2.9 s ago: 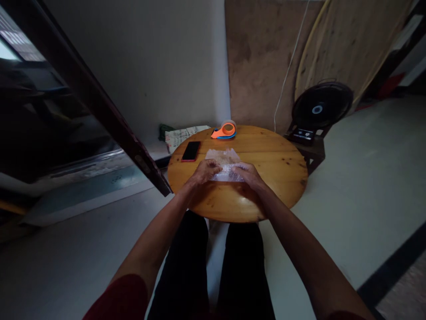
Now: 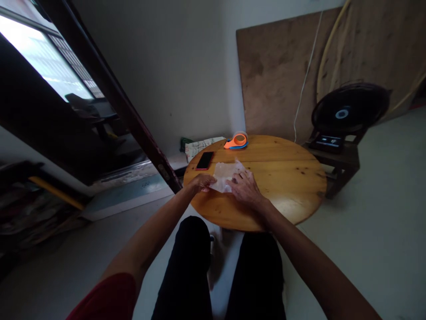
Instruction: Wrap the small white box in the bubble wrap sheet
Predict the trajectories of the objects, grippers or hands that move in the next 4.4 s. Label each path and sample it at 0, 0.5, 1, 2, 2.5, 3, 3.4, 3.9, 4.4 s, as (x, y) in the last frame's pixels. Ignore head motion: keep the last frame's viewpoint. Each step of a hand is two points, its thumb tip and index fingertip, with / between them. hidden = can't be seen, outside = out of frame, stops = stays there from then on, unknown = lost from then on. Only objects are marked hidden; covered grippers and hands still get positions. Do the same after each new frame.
translucent bubble wrap sheet: (226, 176) (229, 175) (232, 175) (237, 176) (235, 176) (228, 176) stops
left hand: (218, 181)/(214, 182) (228, 171)/(225, 177) (233, 178)/(233, 181) (235, 186)/(235, 187) (234, 186)/(235, 187) (232, 184)/(236, 185) (228, 186)/(228, 182) (234, 180)/(228, 183) (233, 182)/(228, 184)

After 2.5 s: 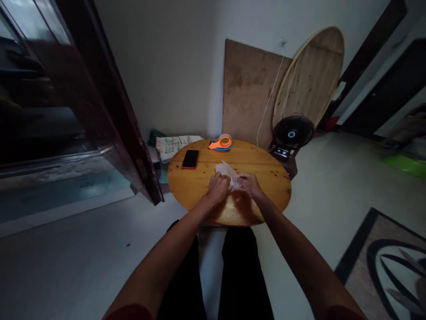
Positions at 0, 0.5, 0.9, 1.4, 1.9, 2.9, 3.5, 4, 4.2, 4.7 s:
left hand: (230, 185)/(230, 186) (228, 183)/(230, 185) (223, 185)/(224, 182) (229, 179)/(222, 183) (228, 181)/(222, 183) (227, 183)/(225, 176) (227, 183)/(226, 177) (228, 182)/(227, 176) (227, 183)/(227, 177) (227, 182)/(219, 170)
right hand: (237, 179)/(236, 181) (233, 185)/(231, 186) (231, 186)/(228, 183) (231, 186)/(228, 185) (233, 183)/(228, 183) (233, 173)/(229, 174) (224, 172)/(228, 173) (223, 173)/(226, 173) (227, 170)/(226, 169) (230, 178)/(229, 176)

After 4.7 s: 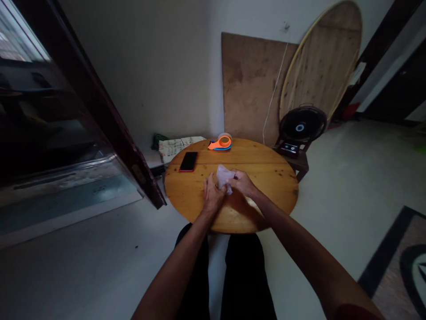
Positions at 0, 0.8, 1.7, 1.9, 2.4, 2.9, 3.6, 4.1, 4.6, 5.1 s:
translucent bubble wrap sheet: (225, 178) (226, 189) stops
left hand: (225, 185)/(215, 173) (221, 188)/(223, 185) (217, 194)/(224, 188) (220, 193)/(223, 188) (226, 186)/(226, 185) (227, 191)/(225, 184) (227, 190)/(226, 186) (228, 187)/(226, 187) (228, 186)/(227, 185) (225, 184)/(228, 186)
right hand: (227, 181)/(227, 178) (230, 188)/(226, 188) (232, 192)/(223, 187) (231, 193)/(226, 190) (229, 193)/(227, 189) (228, 193)/(226, 185) (229, 192)/(225, 188) (230, 185)/(227, 188) (227, 179)/(227, 183) (228, 188)/(223, 188)

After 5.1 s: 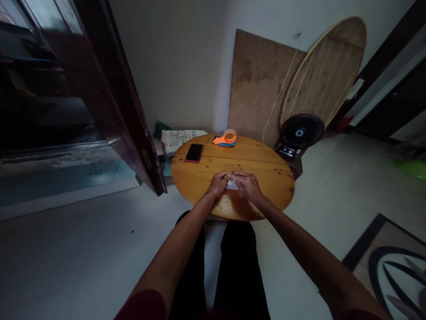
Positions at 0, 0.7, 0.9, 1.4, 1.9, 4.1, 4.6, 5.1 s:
left hand: (231, 176)/(233, 178) (231, 177)/(230, 173) (231, 177)/(229, 171) (231, 176)/(227, 167) (229, 176)/(228, 168) (231, 180)/(229, 176) (230, 180)/(229, 174) (230, 180)/(233, 176)

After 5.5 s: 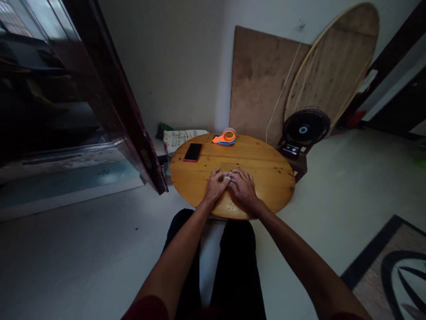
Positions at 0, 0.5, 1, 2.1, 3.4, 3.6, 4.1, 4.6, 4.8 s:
left hand: (228, 178)/(230, 175) (227, 179)/(230, 174) (227, 178)/(229, 175) (228, 178)/(230, 175) (214, 172)/(216, 170) (215, 172)/(215, 171) (214, 170)/(215, 172) (218, 172)/(215, 170) (224, 177)/(213, 165)
right hand: (232, 181)/(230, 174) (232, 181)/(230, 173) (231, 181)/(229, 175) (231, 182)/(229, 174) (255, 175)/(250, 171) unknown

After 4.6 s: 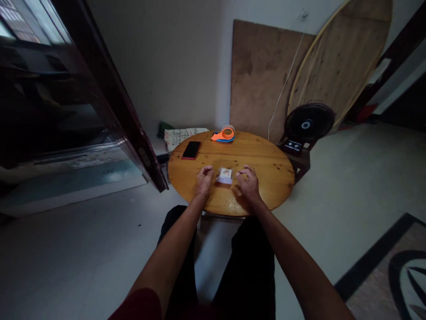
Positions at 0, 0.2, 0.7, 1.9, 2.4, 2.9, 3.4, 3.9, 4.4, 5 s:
small white box: (226, 173) (226, 173) (229, 167) (229, 166) (230, 166) (229, 173) (227, 171) (229, 168) (228, 167) (227, 163)
translucent bubble wrap sheet: (225, 176) (225, 176) (229, 170) (229, 168) (229, 168) (233, 169) (229, 163) (231, 163) (232, 162) (229, 159)
left hand: (213, 170)/(211, 168) (219, 175)/(209, 163) (226, 174)/(223, 156) (228, 163)/(229, 159) (230, 161)/(229, 159) (232, 161)/(231, 156) (230, 163)/(229, 157) (226, 164)/(225, 154) (225, 160)/(223, 163) (219, 154)/(220, 157)
right hand: (238, 174)/(239, 173) (230, 180)/(236, 165) (230, 175)/(232, 157) (233, 159)/(231, 160) (233, 157)/(232, 158) (243, 148)/(242, 151) (235, 155)/(239, 160) (242, 158)/(242, 162) (240, 156)/(239, 156) (242, 154)/(243, 149)

